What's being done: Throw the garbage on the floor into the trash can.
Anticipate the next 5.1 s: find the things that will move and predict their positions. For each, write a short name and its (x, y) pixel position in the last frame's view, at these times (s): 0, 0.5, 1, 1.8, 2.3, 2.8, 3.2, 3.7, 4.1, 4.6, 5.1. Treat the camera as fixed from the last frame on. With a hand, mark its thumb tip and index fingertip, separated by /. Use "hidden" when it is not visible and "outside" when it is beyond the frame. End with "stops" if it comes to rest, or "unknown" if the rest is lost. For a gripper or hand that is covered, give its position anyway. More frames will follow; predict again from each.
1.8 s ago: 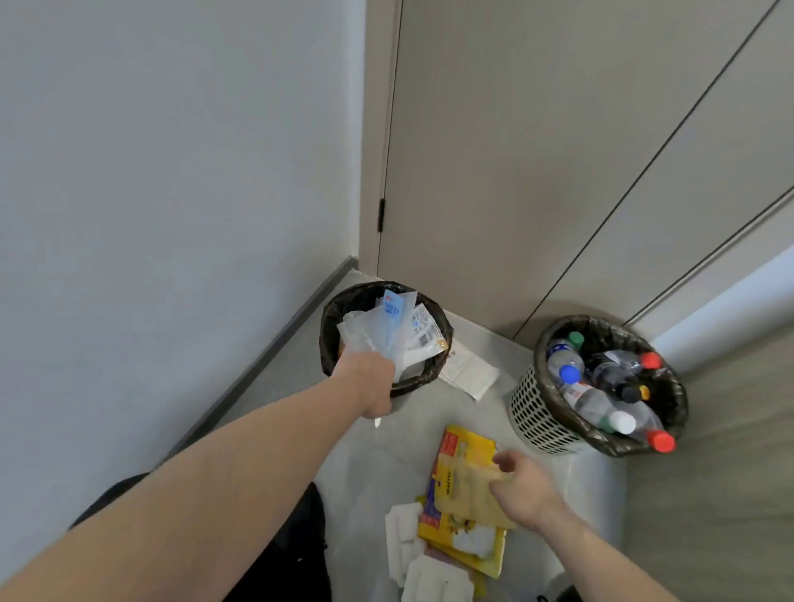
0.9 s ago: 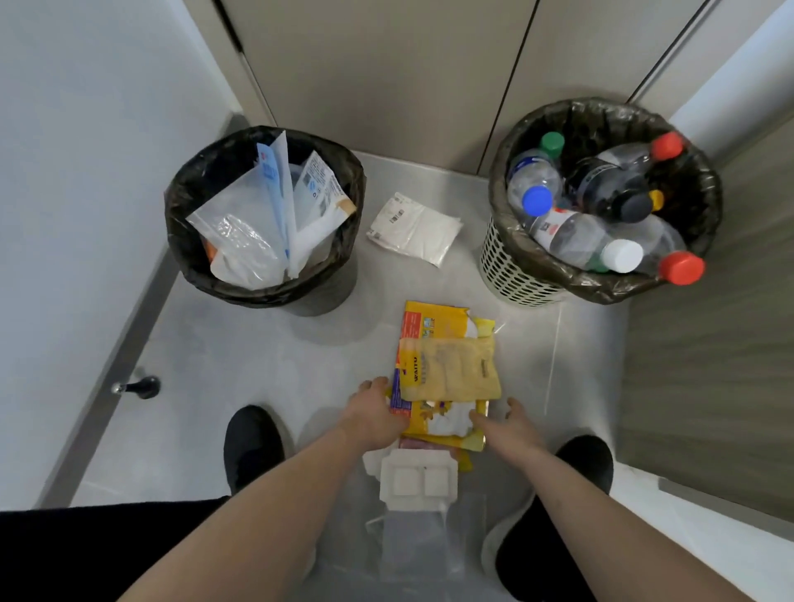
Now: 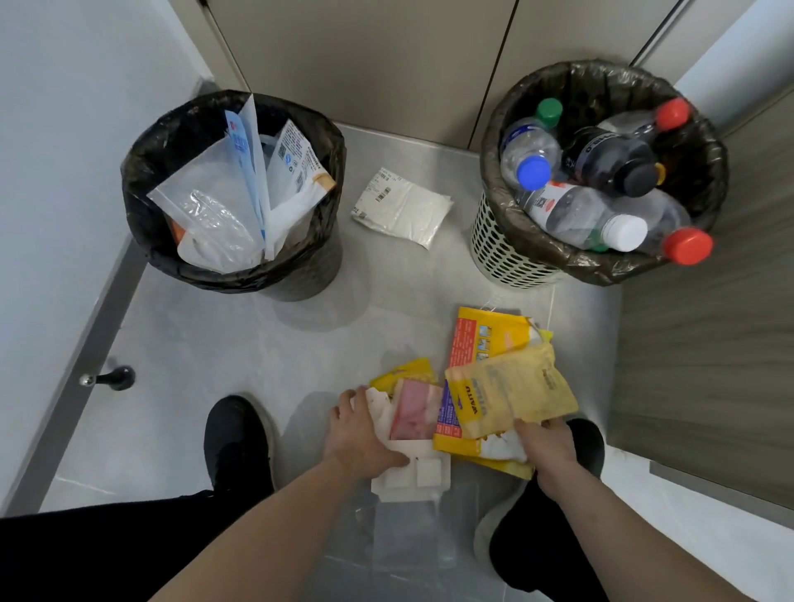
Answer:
stack of yellow packaging bags: (500, 390) (511, 394) (505, 403) (522, 398) (527, 368) (511, 375) (488, 273) (379, 180) (336, 175) (287, 171) (243, 203)
pink wrapper with white card: (407, 411) (420, 430) (419, 433) (423, 434) (410, 406) (319, 337) (147, 238) (145, 157) (185, 191) (158, 198) hidden
left hand: (411, 457)/(362, 390) (432, 451)/(370, 418) (420, 441)/(403, 422) (435, 488)/(385, 445) (407, 456)/(384, 434) (250, 386)/(255, 337) (68, 299)/(55, 232) (93, 177)/(72, 173) (110, 215)/(85, 195) (77, 226)/(85, 218) (71, 227)/(88, 196)
right hand: (517, 420)/(524, 409) (531, 426)/(538, 413) (529, 433)/(538, 418) (543, 431)/(552, 421) (556, 413)/(562, 392) (583, 415)/(582, 405) (610, 344)/(603, 303) (428, 214)/(432, 194) (360, 201)/(360, 180) (309, 197)/(303, 191) (245, 224)/(281, 207)

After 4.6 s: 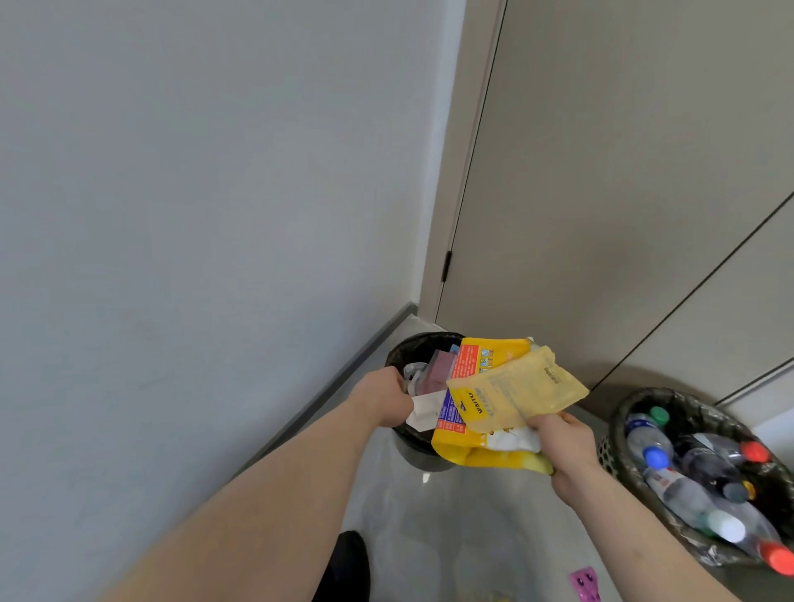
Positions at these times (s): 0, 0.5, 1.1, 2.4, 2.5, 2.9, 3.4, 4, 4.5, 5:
stack of yellow packaging bags: (502, 400) (450, 398) (454, 397) (444, 397) stops
small yellow pouch with white holed card: outside outside outside outside outside outside outside outside (481, 597) outside
left hand: (408, 394)/(401, 387) (397, 391)/(399, 374) (430, 426)/(438, 397) outside/(504, 590) outside outside outside outside/(424, 598) outside/(429, 555) outside
right hand: (533, 427)/(532, 423) (474, 420)/(488, 415) (483, 421)/(473, 401) outside outside outside outside outside outside outside

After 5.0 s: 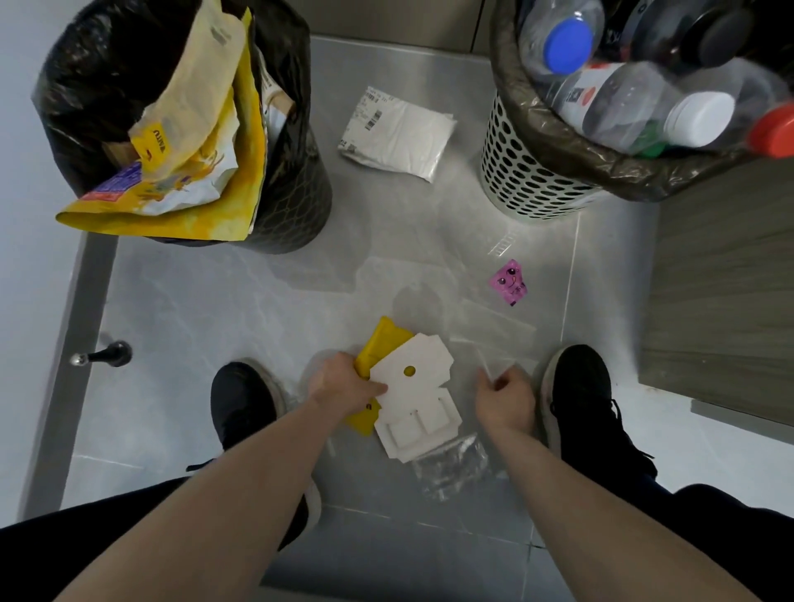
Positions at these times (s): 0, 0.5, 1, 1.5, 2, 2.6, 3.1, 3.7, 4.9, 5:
small yellow pouch with white holed card: (397, 365) (398, 291) (427, 220) (432, 229) (437, 256) (425, 248) (425, 247) (427, 248) (388, 270) (389, 277)
white cardboard tray: (417, 425) (417, 425) (417, 425) (417, 425) (417, 425) (417, 425) (417, 425) (357, 359) (416, 395) (429, 402)
large clear zip bag: (490, 341) (444, 422) (499, 282) (491, 272) (408, 301) (396, 312) (398, 316) (380, 315) (419, 344) (429, 352)
small clear plastic wrapper: (452, 467) (452, 467) (514, 267) (496, 258) (423, 296) (379, 300) (375, 305) (359, 325) (398, 409) (410, 435)
small magenta cartoon wrapper: (509, 282) (509, 282) (509, 282) (507, 300) (424, 319) (404, 320) (403, 321) hidden (435, 353) (456, 355)
white plastic mailer bag: (397, 134) (397, 134) (397, 134) (397, 164) (390, 190) (386, 191) (384, 191) (381, 191) (334, 232) (334, 238)
left hand: (386, 385)/(361, 378) (367, 298)/(356, 286) (401, 213)/(402, 188) (405, 217)/(398, 199) (397, 255)/(390, 240) (398, 245)/(385, 222) (398, 246)/(386, 224) (398, 247)/(386, 221) (366, 279)/(339, 260) (364, 286)/(336, 266)
right hand: (479, 372)/(487, 388) (454, 459)/(463, 461) (516, 325)/(529, 305) (507, 320)/(511, 325) (424, 338)/(432, 332) (402, 325)/(413, 312) (409, 336)/(409, 329) (355, 340)/(392, 311) (429, 387)/(437, 357) (452, 393)/(456, 359)

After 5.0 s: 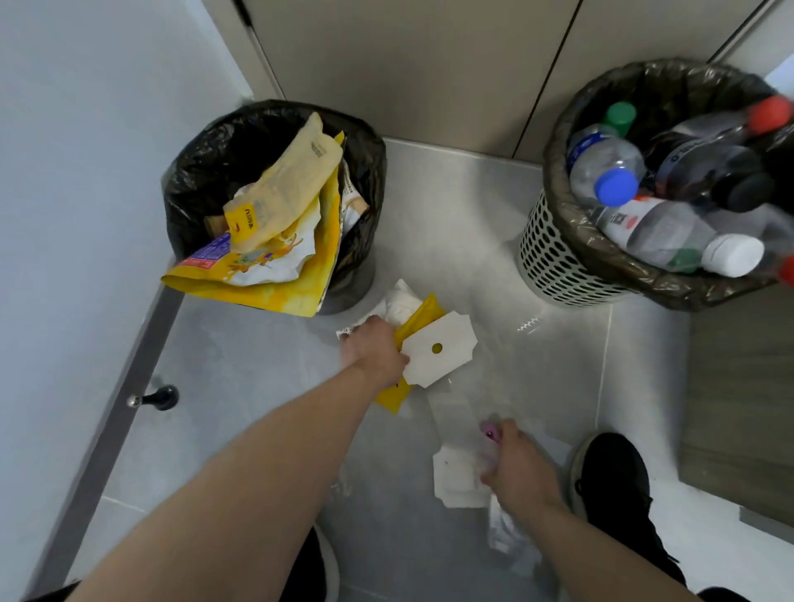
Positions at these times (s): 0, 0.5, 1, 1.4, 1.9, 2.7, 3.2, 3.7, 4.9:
small yellow pouch with white holed card: (429, 346) (418, 372) (414, 387) (422, 426) (224, 343) (175, 150) (153, 139) (189, 191) (116, 212)
white cardboard tray: (460, 477) (462, 501) (471, 482) (546, 481) (584, 397) (269, 139) (309, 148) (340, 160) (214, 181)
large clear zip bag: (464, 425) (490, 482) (486, 443) (560, 390) (687, 207) (445, 153) (449, 163) (464, 168) (313, 161)
small clear plastic wrapper: (509, 528) (505, 557) (547, 552) (594, 546) (636, 549) (353, 315) (365, 320) (374, 294) (249, 244)
small magenta cartoon wrapper: (491, 431) (498, 462) (493, 459) (561, 420) (645, 232) (411, 153) (425, 162) (439, 165) (290, 152)
white plastic mailer bag: (388, 310) (375, 337) (370, 347) (380, 349) (215, 181) (169, 139) hidden hidden (219, 246)
left hand: (407, 354)/(382, 333) (397, 378)/(374, 364) (393, 393)/(372, 381) (394, 425)/(371, 393) (233, 333)/(204, 290) (190, 201)/(177, 220) (169, 175)/(152, 180) (173, 212)/(136, 201) (130, 231)/(142, 252)
right hand: (485, 470)/(491, 435) (482, 517)/(492, 453) (487, 503)/(489, 466) (564, 474)/(578, 450) (635, 423)/(715, 389) (334, 197)/(393, 203) (357, 200)/(420, 193) (380, 202)/(427, 205) (272, 220)/(316, 178)

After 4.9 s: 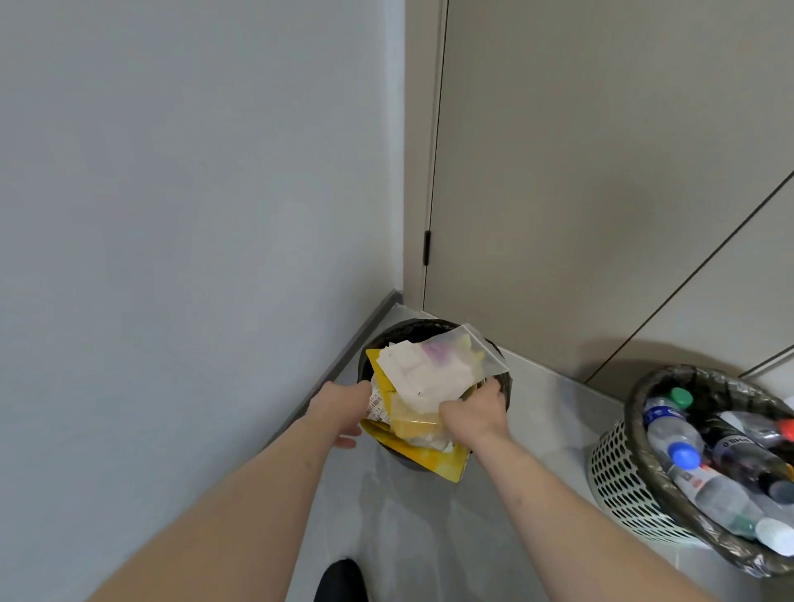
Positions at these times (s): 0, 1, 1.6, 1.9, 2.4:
white cardboard tray: (412, 370) (426, 355) stops
large clear zip bag: (457, 362) (480, 359) stops
small magenta cartoon wrapper: (440, 351) (456, 344) stops
white plastic mailer bag: (377, 400) (376, 380) (377, 358) stops
left hand: (363, 389)/(352, 398) (384, 403)/(373, 384) (399, 426)/(395, 386) (437, 499)/(435, 485) (443, 416)/(428, 398)
right hand: (451, 409)/(474, 386) (420, 421)/(435, 406) (498, 478)/(517, 417) (550, 526)/(567, 465) (609, 475)/(646, 433)

